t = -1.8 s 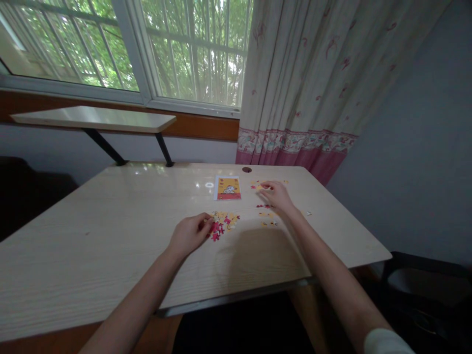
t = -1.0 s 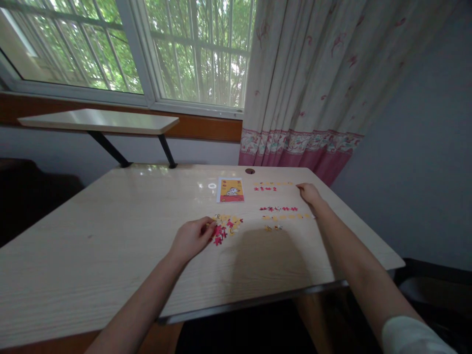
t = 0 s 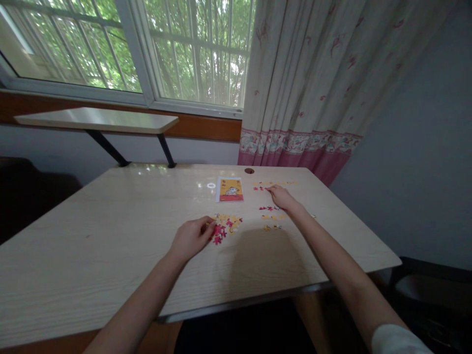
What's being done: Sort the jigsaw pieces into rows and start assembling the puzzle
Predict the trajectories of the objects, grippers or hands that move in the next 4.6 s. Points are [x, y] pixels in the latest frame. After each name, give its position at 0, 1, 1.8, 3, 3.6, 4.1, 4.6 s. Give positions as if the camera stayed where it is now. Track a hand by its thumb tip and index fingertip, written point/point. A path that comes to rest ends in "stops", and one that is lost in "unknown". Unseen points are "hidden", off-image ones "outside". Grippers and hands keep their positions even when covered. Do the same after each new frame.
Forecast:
right hand: [272, 192]/[266, 189] [259, 192]/[254, 190] [276, 194]/[270, 193] [280, 196]/[275, 195] [259, 201]/[255, 195] [220, 223]/[218, 217] [213, 227]/[213, 220]

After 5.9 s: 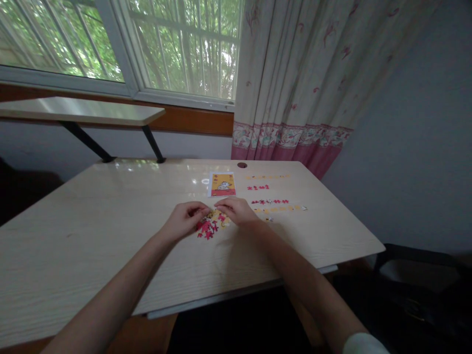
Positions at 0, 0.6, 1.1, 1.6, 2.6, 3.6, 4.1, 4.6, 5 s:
yellow patterned jigsaw piece: [212, 208] [211, 207] [211, 210] [227, 195] [277, 212] [279, 217] stops
yellow jigsaw piece: hidden hidden hidden hidden hidden hidden [225, 223] [215, 203] [206, 205]
right hand: [218, 209]/[214, 208] [215, 214]/[213, 205] [215, 216]/[213, 207] [229, 198]/[227, 190] [280, 215]/[278, 211] [233, 214]/[229, 209] [226, 227]/[230, 219] [215, 204]/[215, 200] [211, 209]/[208, 202]

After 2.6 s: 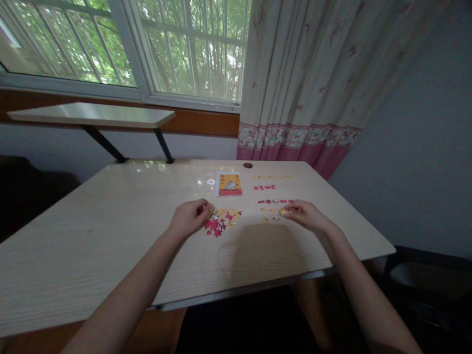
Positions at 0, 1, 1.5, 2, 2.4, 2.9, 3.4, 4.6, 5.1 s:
yellow jigsaw piece: hidden hidden [231, 221] [222, 202] [214, 203] [233, 185] [239, 184] [298, 215] [296, 217]
right hand: [286, 214]/[284, 211] [239, 212]/[235, 208] [232, 225]/[236, 217] [222, 202]/[222, 199] [218, 207]/[215, 201] [234, 190]/[232, 185] [240, 187]/[236, 183] [299, 218]/[296, 214] [238, 215]/[236, 213]

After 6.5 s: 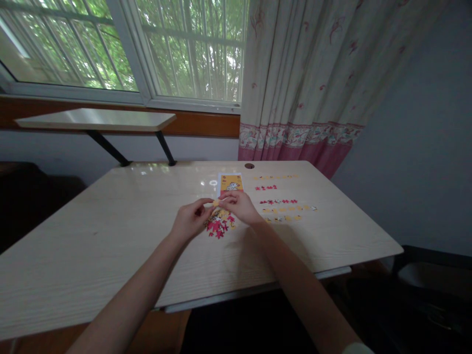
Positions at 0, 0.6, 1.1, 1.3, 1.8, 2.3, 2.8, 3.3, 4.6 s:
yellow jigsaw piece: [215, 203] [214, 199] [218, 195] [228, 186] [227, 186] [256, 180] stops
left hand: [213, 209]/[212, 203] [211, 205]/[210, 198] [212, 206]/[208, 192] [210, 205]/[210, 203] [210, 206]/[210, 205] [210, 207]/[210, 206] [210, 207]/[210, 206] [211, 208]/[211, 208] [215, 207]/[214, 207]
right hand: [218, 204]/[218, 200] [218, 204]/[216, 195] [224, 197]/[220, 192] [231, 191]/[227, 185] [230, 190]/[227, 184] [258, 181]/[258, 179] [261, 183]/[260, 181] [236, 209]/[233, 207] [213, 204]/[217, 201]

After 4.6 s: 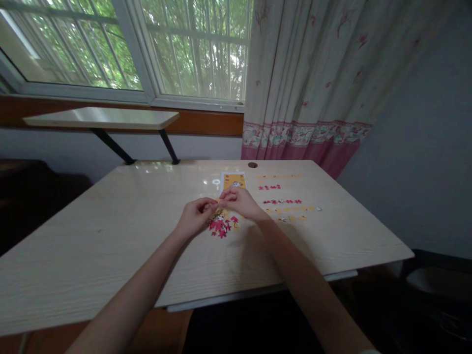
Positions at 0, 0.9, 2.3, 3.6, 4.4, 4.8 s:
yellow jigsaw piece with red spot: [219, 201] [216, 200] [266, 177] [266, 182] stops
yellow jigsaw piece: hidden hidden hidden [225, 211] [216, 200] [233, 180]
right hand: [216, 203]/[219, 200] [217, 206]/[212, 199] [270, 174]/[270, 171] [227, 212]/[225, 211] [219, 205]/[215, 197] [233, 185]/[231, 177]

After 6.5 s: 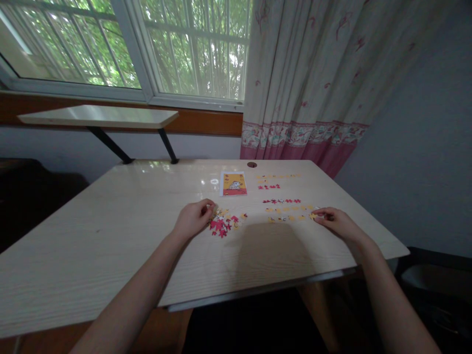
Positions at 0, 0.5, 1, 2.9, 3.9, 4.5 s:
yellow and white jigsaw piece: hidden hidden hidden [218, 203] [231, 189] [225, 191]
right hand: [316, 218]/[312, 214] [321, 213]/[318, 209] [323, 209]/[317, 207] [220, 205]/[217, 199] [233, 191]/[232, 186] [228, 194]/[228, 189]

